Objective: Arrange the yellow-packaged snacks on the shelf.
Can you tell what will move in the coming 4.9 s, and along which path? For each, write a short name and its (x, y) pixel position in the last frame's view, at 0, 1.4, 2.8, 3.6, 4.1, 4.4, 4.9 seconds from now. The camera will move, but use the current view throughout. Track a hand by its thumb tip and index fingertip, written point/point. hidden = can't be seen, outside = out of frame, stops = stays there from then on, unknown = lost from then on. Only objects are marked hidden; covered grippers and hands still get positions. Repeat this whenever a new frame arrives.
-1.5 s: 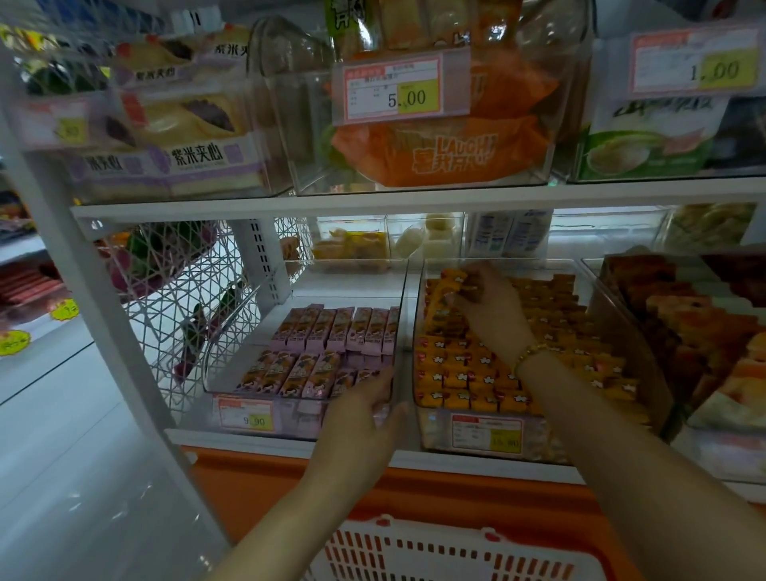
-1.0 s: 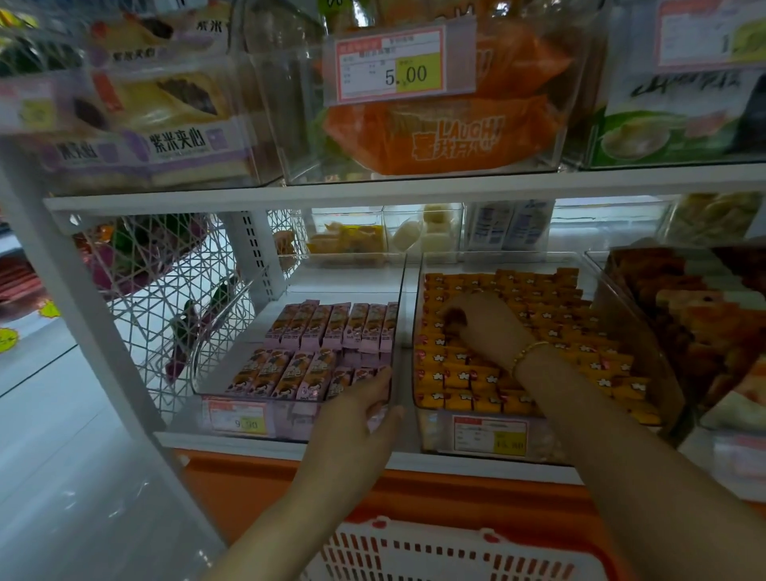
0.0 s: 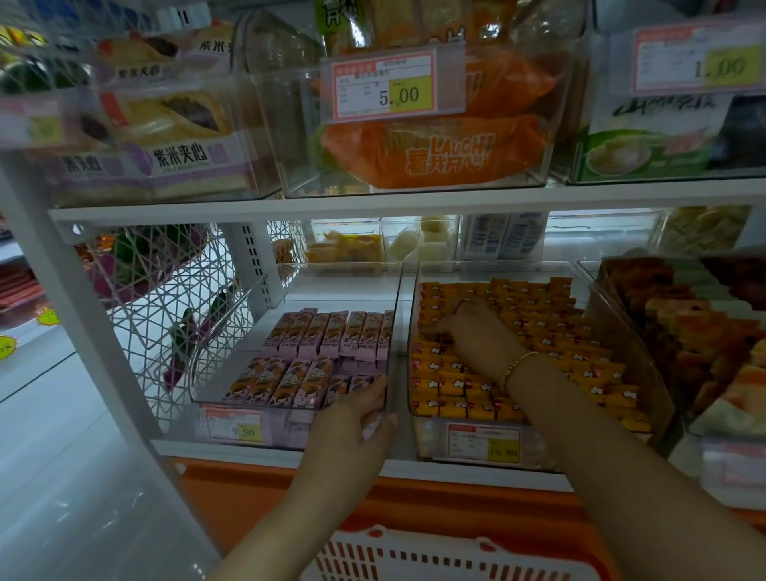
yellow snack packet: (431, 340) (475, 351) (487, 391) (461, 403) (465, 330) (488, 294) (458, 303)
left hand: (390, 407)/(382, 364) (438, 412)/(433, 384) (426, 416)/(482, 479) (460, 441)/(477, 443) (426, 408)/(407, 357) (394, 398)/(396, 349) (404, 405)/(397, 355)
right hand: (455, 330)/(417, 315) (507, 276)/(478, 273) (514, 353)/(487, 356) (491, 356)/(466, 328) (467, 321)/(464, 303) (494, 287)/(497, 262) (462, 293)/(458, 266)

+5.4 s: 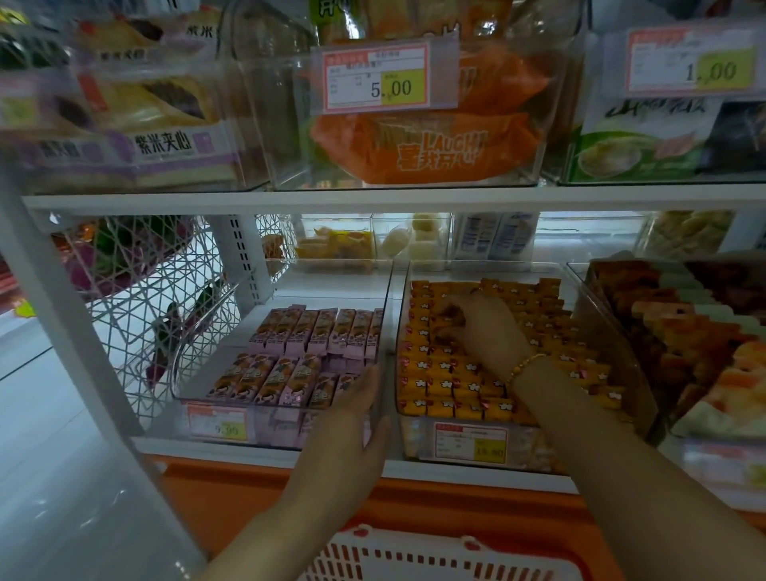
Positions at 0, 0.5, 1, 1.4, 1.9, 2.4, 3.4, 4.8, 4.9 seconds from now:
yellow snack packet: hidden hidden (458, 333) (475, 320) (485, 384) (484, 378) (468, 376) (437, 398) (439, 391)
left hand: (393, 406)/(385, 354) (390, 406)/(379, 348) (383, 405)/(380, 351) (378, 395)/(379, 343) (450, 444)/(450, 450) (440, 425)/(459, 451) (424, 426)/(434, 456) (450, 435)/(412, 392) (453, 432)/(417, 383)
right hand: (437, 330)/(435, 313) (459, 329)/(454, 328) (471, 324)/(432, 315) (489, 303)/(468, 294) (518, 331)/(511, 325) (514, 311)/(505, 310) (521, 301)/(500, 334) (454, 353)/(445, 366) (454, 351)/(446, 357)

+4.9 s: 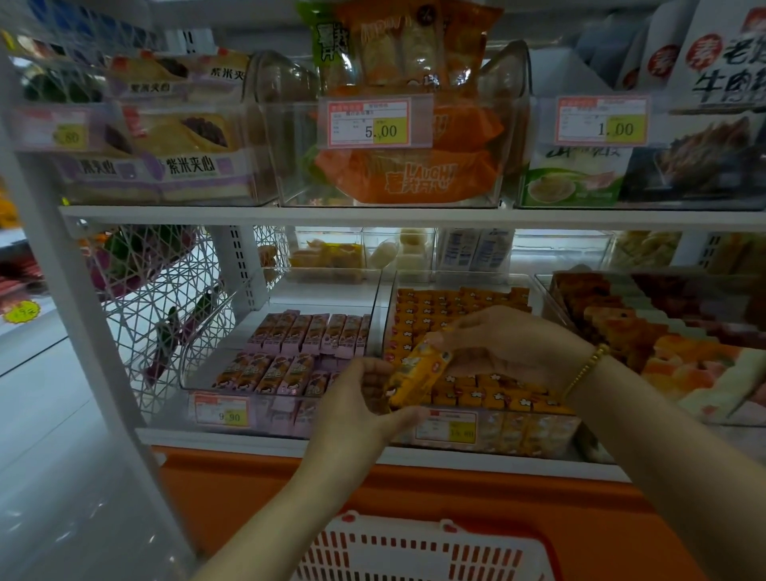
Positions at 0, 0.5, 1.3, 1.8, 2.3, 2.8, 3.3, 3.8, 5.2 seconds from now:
yellow snack packet: (418, 376) (459, 300) (441, 310) (444, 323) (442, 329) hidden hidden hidden hidden
yellow snack packet: hidden hidden hidden hidden hidden hidden (460, 323) (455, 355) (446, 363)
left hand: (429, 407)/(400, 369) (377, 390)/(383, 356) (374, 395)/(378, 349) (374, 397)/(367, 351) (372, 404)/(369, 353) (371, 404)/(364, 349) (396, 381)/(388, 331) (434, 418)/(435, 415) (404, 402)/(423, 426)
right hand: (431, 342)/(424, 349) (465, 297)/(463, 276) (441, 304)/(435, 288) (442, 320)/(445, 308) (445, 318)/(440, 322) (464, 333)/(431, 328) (465, 284)/(444, 278) (486, 318)/(480, 311) (487, 302)/(478, 326)

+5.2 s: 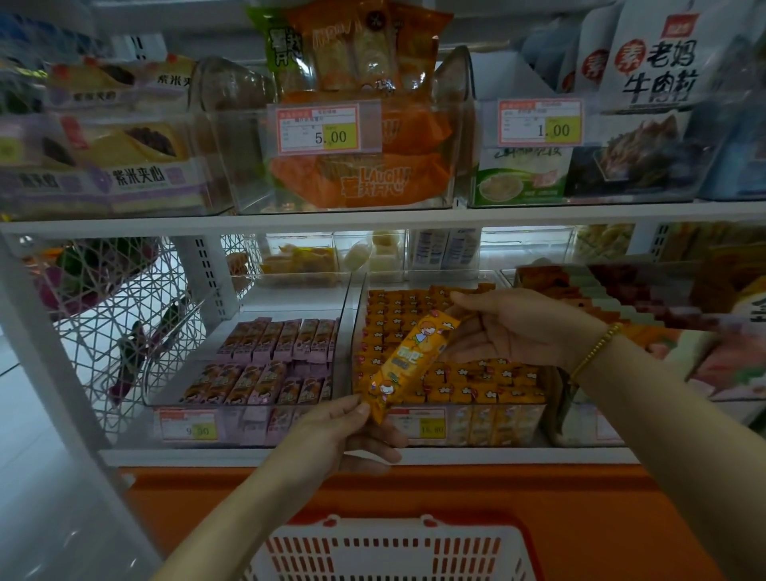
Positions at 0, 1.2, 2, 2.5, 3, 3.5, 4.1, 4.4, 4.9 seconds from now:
yellow snack packet: (409, 362) (393, 372) (419, 325) (435, 306) (432, 322) hidden hidden hidden hidden
yellow snack packet: hidden hidden hidden hidden hidden hidden hidden (449, 319) (420, 341)
left hand: (370, 403)/(389, 426) (383, 411)/(414, 402) (382, 388)/(366, 356) (347, 386)/(331, 351) (350, 392)/(332, 354) (347, 395)/(339, 355) (354, 394)/(345, 352) (353, 396)/(353, 359) (391, 396)/(383, 369)
right hand: (447, 300)/(440, 323) (425, 334)/(407, 311) (422, 321)/(429, 304) (433, 306)/(434, 285) (424, 319)/(419, 305) (440, 326)/(421, 328) (450, 331)/(424, 325) (463, 313)/(435, 292) (445, 289)/(436, 285)

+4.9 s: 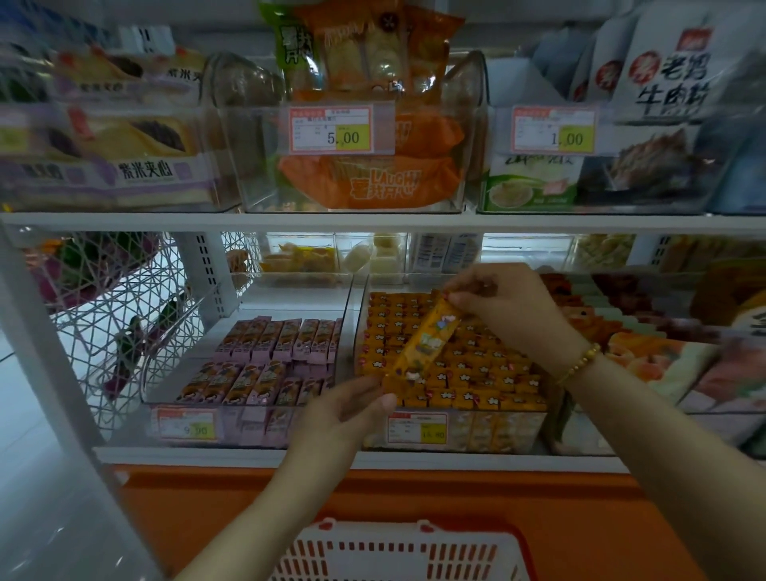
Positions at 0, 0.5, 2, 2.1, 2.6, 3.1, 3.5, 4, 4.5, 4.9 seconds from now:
yellow snack packet: (425, 345) (424, 362) (402, 390) (408, 388) (472, 295) (455, 299) (463, 297) (458, 308) (452, 326) hidden
left hand: (396, 401)/(387, 373) (377, 405)/(387, 412) (403, 408)/(418, 408) (411, 416)/(399, 400) (385, 387)/(373, 349) (372, 381)/(384, 344) (421, 321)/(419, 310) (421, 329)/(417, 331) (422, 322)/(420, 320) (448, 332)/(453, 316)
right hand: (451, 294)/(442, 290) (459, 308)/(443, 310) (451, 341)/(416, 318) (441, 339)/(418, 337) (470, 286)/(479, 275) (454, 285)/(460, 266) (469, 278)/(482, 265) (460, 290)/(466, 273) (453, 318)/(446, 309) (467, 330)/(470, 329)

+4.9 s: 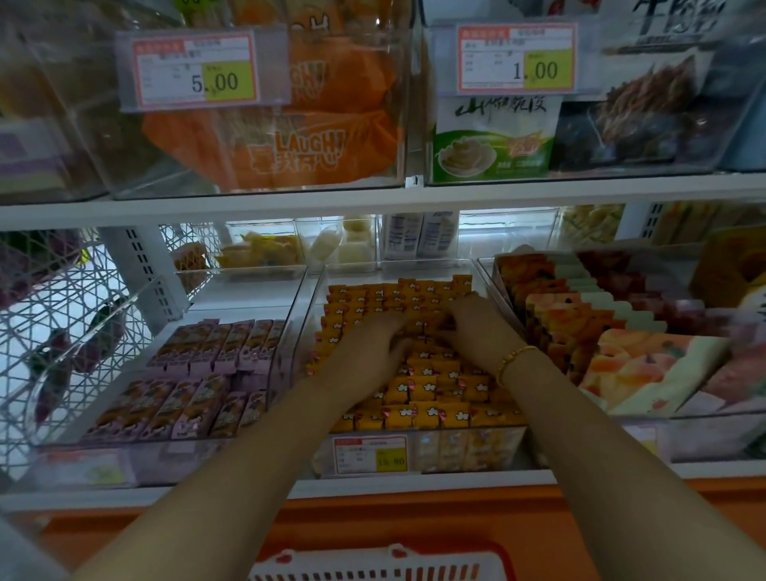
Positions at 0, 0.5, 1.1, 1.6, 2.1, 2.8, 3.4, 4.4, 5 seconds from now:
yellow snack packet: hidden (441, 316) (406, 353) (373, 391) (368, 403) (383, 423) (439, 316) (444, 309) (448, 322)
left hand: (411, 331)/(418, 311) (420, 341)/(424, 326) (376, 422)/(368, 440) (325, 448)/(344, 472) (312, 437)/(334, 470) (349, 485)/(418, 464) (433, 360)/(412, 329) (403, 322)/(397, 328) (400, 315)/(397, 320)
right hand: (435, 325)/(440, 323) (454, 297)/(446, 279) (441, 296)/(436, 312) (423, 311)/(410, 337) (387, 371)/(384, 366) (418, 411)/(400, 376) (451, 297)/(455, 281) (458, 283)/(447, 272) (459, 303)/(448, 299)

